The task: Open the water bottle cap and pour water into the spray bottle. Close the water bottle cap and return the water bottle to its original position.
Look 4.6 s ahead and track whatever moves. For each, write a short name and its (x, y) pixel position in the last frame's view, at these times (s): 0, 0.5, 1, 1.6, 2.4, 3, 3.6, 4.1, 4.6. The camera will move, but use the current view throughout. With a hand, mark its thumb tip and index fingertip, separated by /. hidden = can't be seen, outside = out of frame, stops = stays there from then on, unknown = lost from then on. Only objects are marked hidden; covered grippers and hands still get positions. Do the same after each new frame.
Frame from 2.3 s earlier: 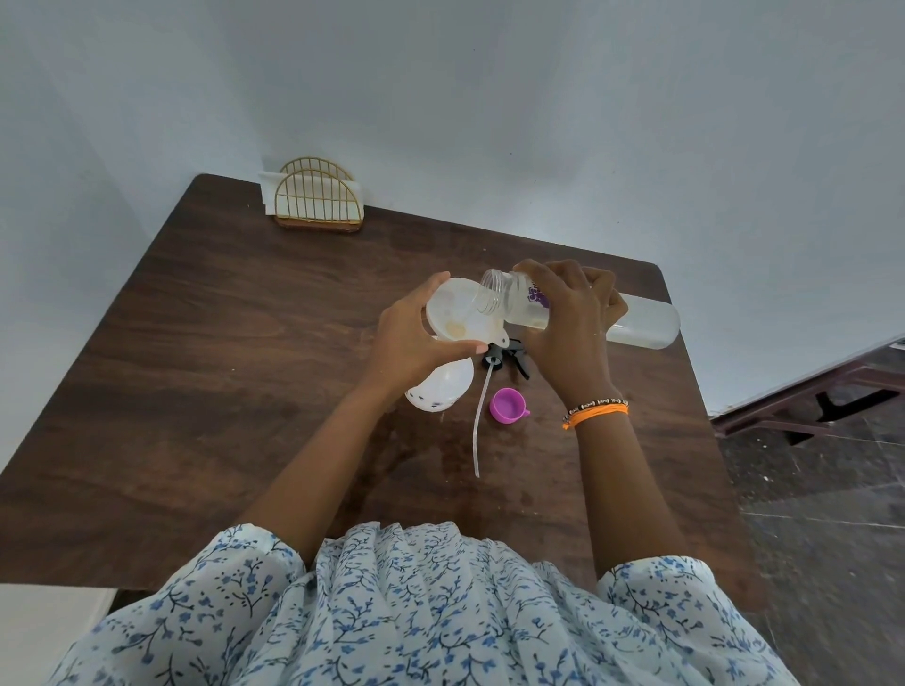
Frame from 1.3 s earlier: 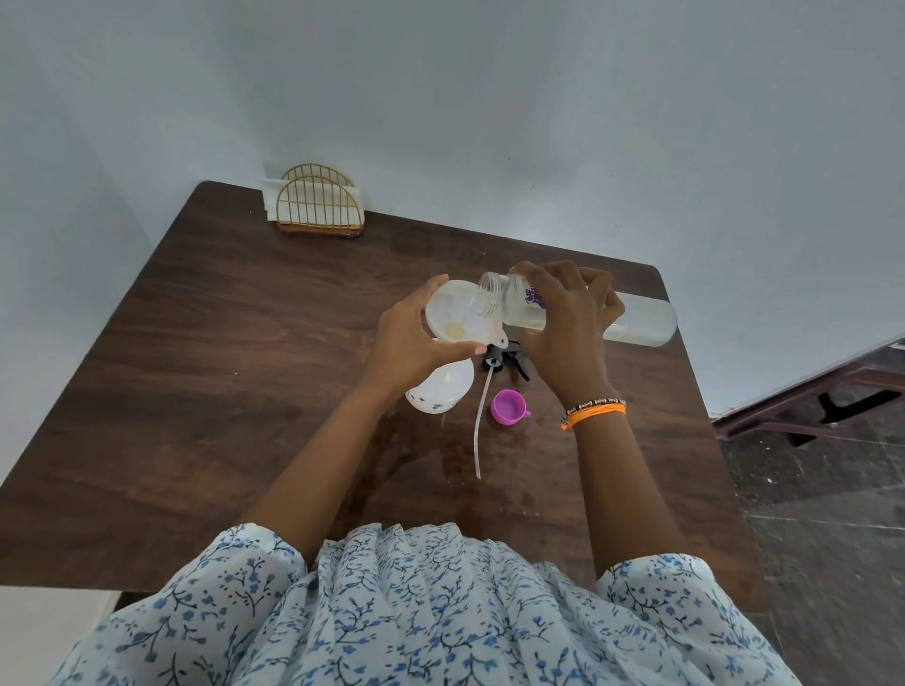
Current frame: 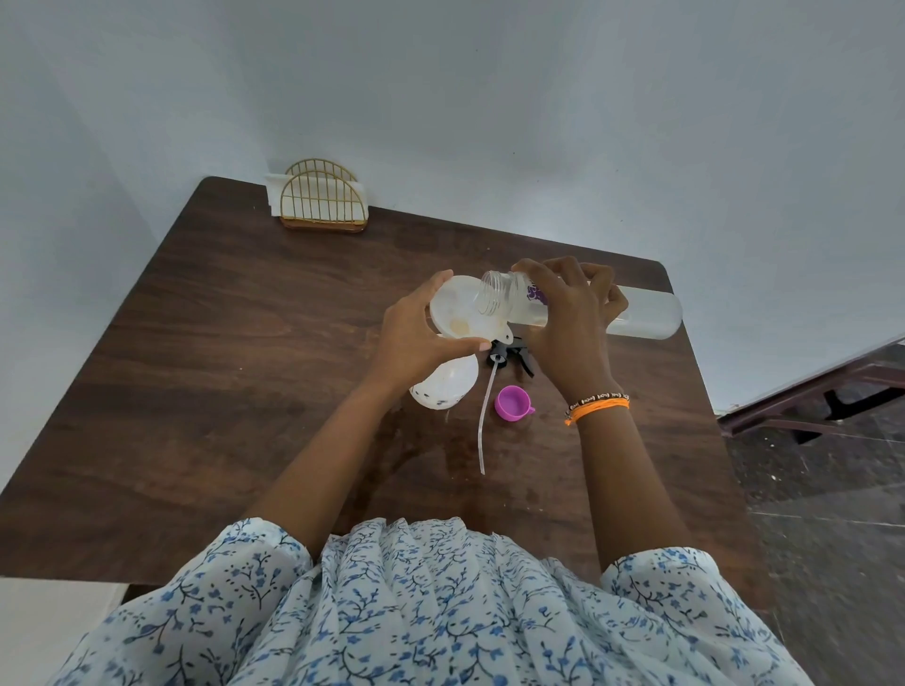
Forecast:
clear water bottle: (581, 306) (583, 307) (553, 299) (559, 228) (533, 123) (524, 146) (518, 132) (495, 84) (531, 37)
purple bottle cap: (512, 403) (512, 403) (512, 403) (512, 403) (512, 403) (507, 398) (547, 278) outside outside
left hand: (488, 336)/(449, 270) (487, 337)/(449, 270) (488, 339)/(450, 269) (467, 276)/(442, 235) (531, 201)/(501, 151) (520, 224)/(491, 172) (517, 209)/(486, 155) (509, 161)/(461, 95) (529, 117)/(485, 40)
right hand: (522, 326)/(516, 269) (527, 329)/(516, 271) (507, 313)/(527, 259) (545, 228)/(572, 185) (581, 115)/(602, 93) (499, 412)/(507, 387) (524, 289)/(534, 259) (627, 7)/(658, 10) outside

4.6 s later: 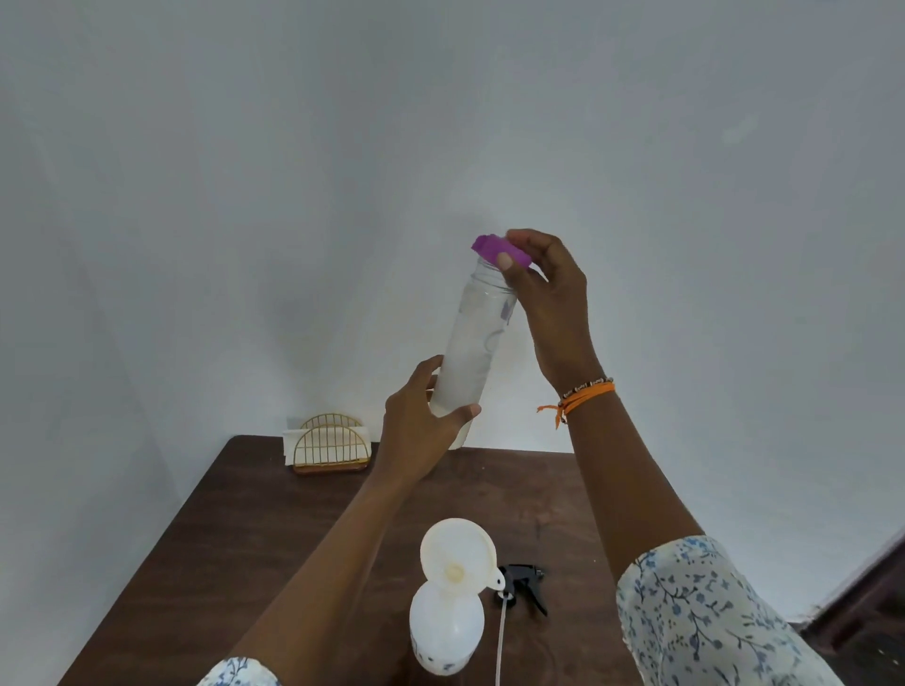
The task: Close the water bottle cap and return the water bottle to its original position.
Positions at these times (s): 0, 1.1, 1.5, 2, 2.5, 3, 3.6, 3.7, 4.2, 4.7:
clear water bottle: (472, 349) (482, 345) (479, 348) (467, 346) (474, 349) (475, 352) (474, 345) (478, 351) (482, 371) (489, 371)
purple bottle cap: (501, 252) (500, 241) (503, 251) (483, 247) (495, 251) (498, 253) (481, 241) (488, 244) (500, 270) (516, 280)
left hand: (480, 399)/(442, 353) (483, 383)/(470, 344) (482, 383)/(459, 344) (474, 379)/(448, 341) (477, 384)/(451, 339) (480, 386)/(454, 339) (485, 383)/(465, 339) (485, 391)/(475, 351) (492, 409)/(478, 369) (499, 406)/(470, 364)
right hand: (501, 261)/(509, 244) (500, 242)/(489, 215) (524, 228)/(503, 236) (517, 258)/(501, 237) (492, 249)/(513, 222) (485, 253)/(533, 216) (500, 244)/(512, 220) (497, 251)/(502, 224) (494, 275)/(488, 254) (507, 279)/(514, 262)

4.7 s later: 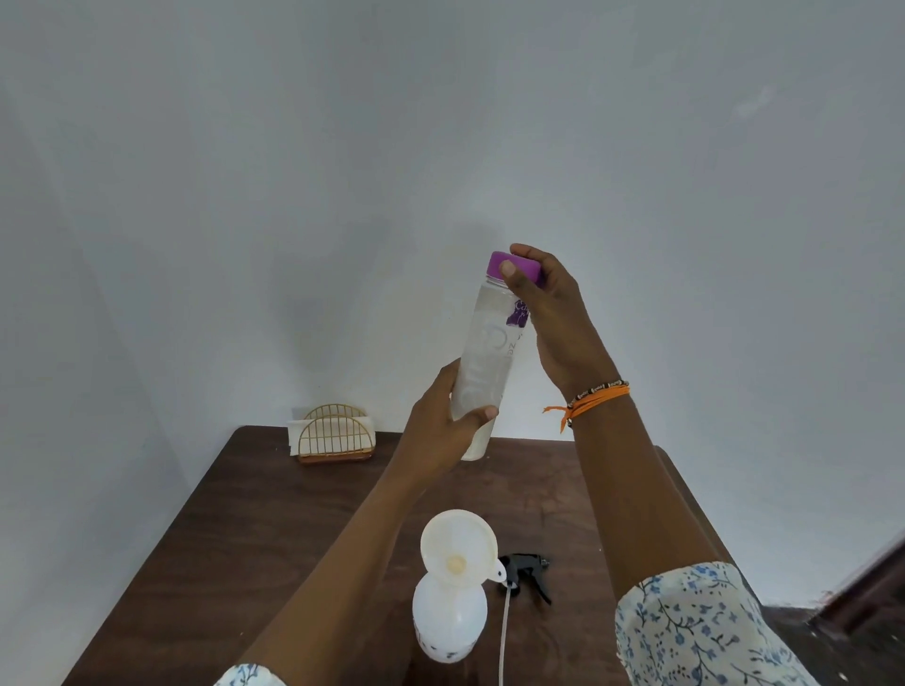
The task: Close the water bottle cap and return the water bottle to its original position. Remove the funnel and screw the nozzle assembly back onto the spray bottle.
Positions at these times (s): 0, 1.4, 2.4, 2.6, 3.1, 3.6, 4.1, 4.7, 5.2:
clear water bottle: (488, 362) (414, 414) stops
purple bottle cap: (515, 267) (415, 373) stops
white funnel: (460, 547) (460, 547) (459, 546) (464, 548) (492, 524) (493, 533) (498, 509) (465, 459) (460, 450)
left hand: (498, 397)/(469, 354) (396, 455)/(400, 447) (428, 547)/(434, 529) (447, 596)/(445, 556) (457, 581)/(452, 557) (459, 580)/(453, 556) (432, 561)/(438, 534) (440, 499)/(447, 489) (438, 487)/(445, 478)
right hand: (505, 267)/(514, 248) (403, 412)/(421, 394) (481, 516)/(474, 508) (487, 544)/(482, 525) (516, 535)/(503, 515) (512, 540)/(504, 522) (514, 520)/(506, 507) (487, 456)/(483, 452) (477, 444)/(475, 442)

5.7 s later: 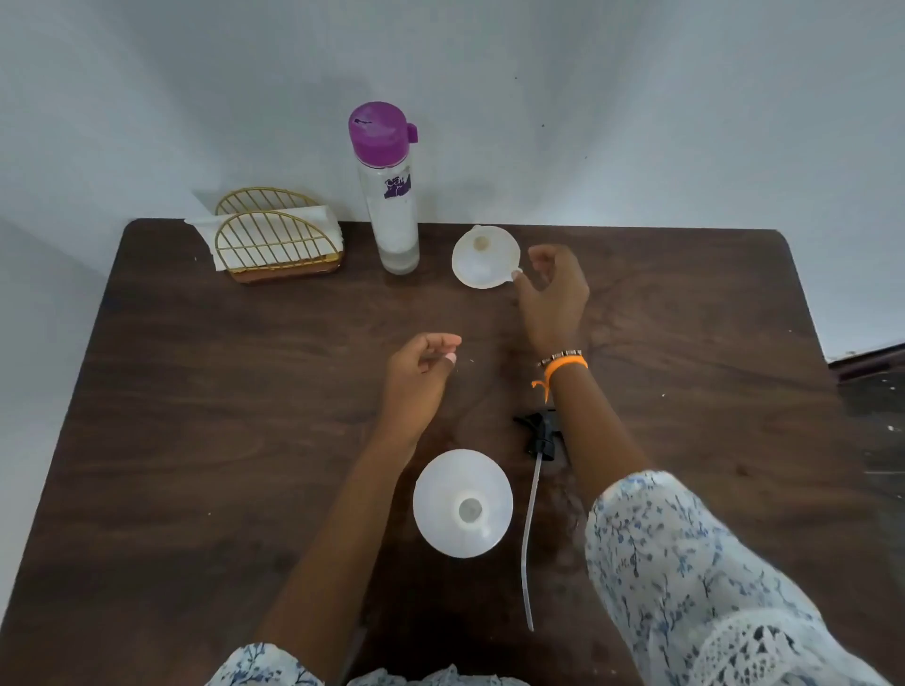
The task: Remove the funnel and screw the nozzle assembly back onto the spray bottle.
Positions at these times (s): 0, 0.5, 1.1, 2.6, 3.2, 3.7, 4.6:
white spray bottle: (462, 504) (462, 504) (473, 510) (474, 527) (475, 510) (472, 530) (465, 540)
black spray nozzle with tube: (540, 430) (541, 424) (547, 411) (517, 402) (498, 416) (489, 425) (485, 440)
left hand: (450, 351)/(461, 336) (428, 455)/(461, 429) (467, 537)/(489, 487) (482, 527)/(482, 488) (480, 510)/(465, 466) (483, 530)/(484, 490) (456, 533)/(458, 489)
right hand: (516, 277)/(529, 259) (550, 435)/(548, 442) (535, 435)/(561, 446) (495, 500)/(512, 465) (478, 511)/(484, 472) (469, 514)/(476, 480) (446, 523)/(486, 512)

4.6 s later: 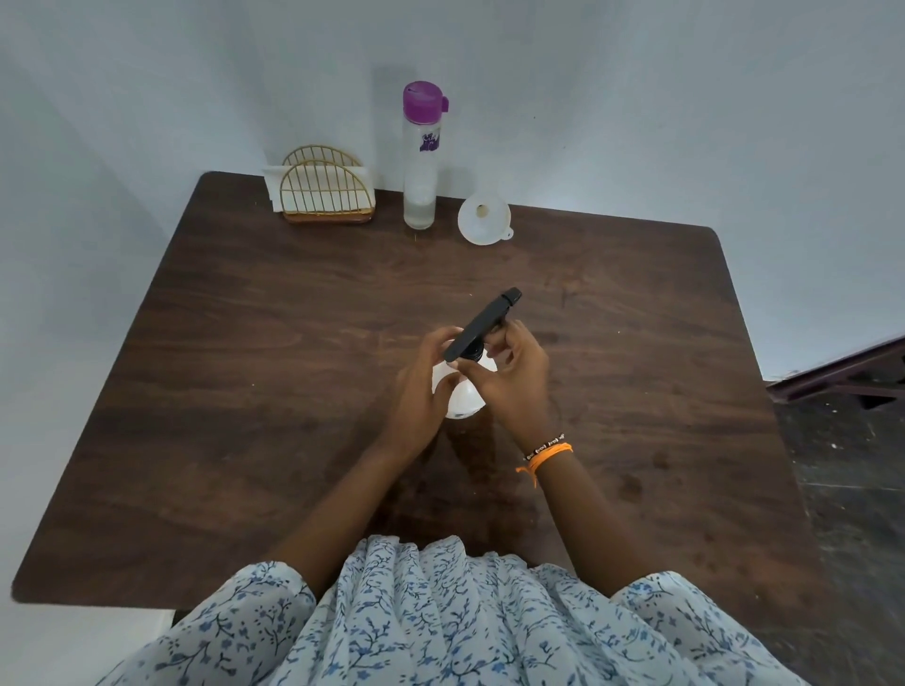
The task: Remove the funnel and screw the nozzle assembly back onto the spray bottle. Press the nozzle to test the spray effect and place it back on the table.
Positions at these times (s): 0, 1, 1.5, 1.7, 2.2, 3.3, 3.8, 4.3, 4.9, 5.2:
white spray bottle: (462, 392) (463, 394) (459, 395) (459, 395) (455, 398) (462, 404) (466, 402) (456, 396) (445, 415) (408, 446)
black spray nozzle with tube: (481, 325) (481, 326) (483, 328) (480, 326) (478, 330) (479, 341) (488, 337) (487, 339) (474, 321) (366, 334)
left hand: (458, 371)/(463, 328) (456, 368)/(464, 331) (458, 370)/(465, 344) (459, 364)/(470, 345) (458, 371)/(469, 343) (474, 391)/(479, 358) (473, 372)/(473, 349) (460, 396)/(461, 359) (392, 400)/(393, 374) (326, 401)/(327, 380)
right hand: (451, 363)/(481, 350) (451, 360)/(476, 345) (448, 356)/(475, 341) (457, 361)/(467, 335) (454, 360)/(464, 341) (460, 373)/(456, 346) (475, 365)/(478, 360) (449, 363)/(510, 320) (435, 328)/(446, 317) (343, 366)/(349, 365)

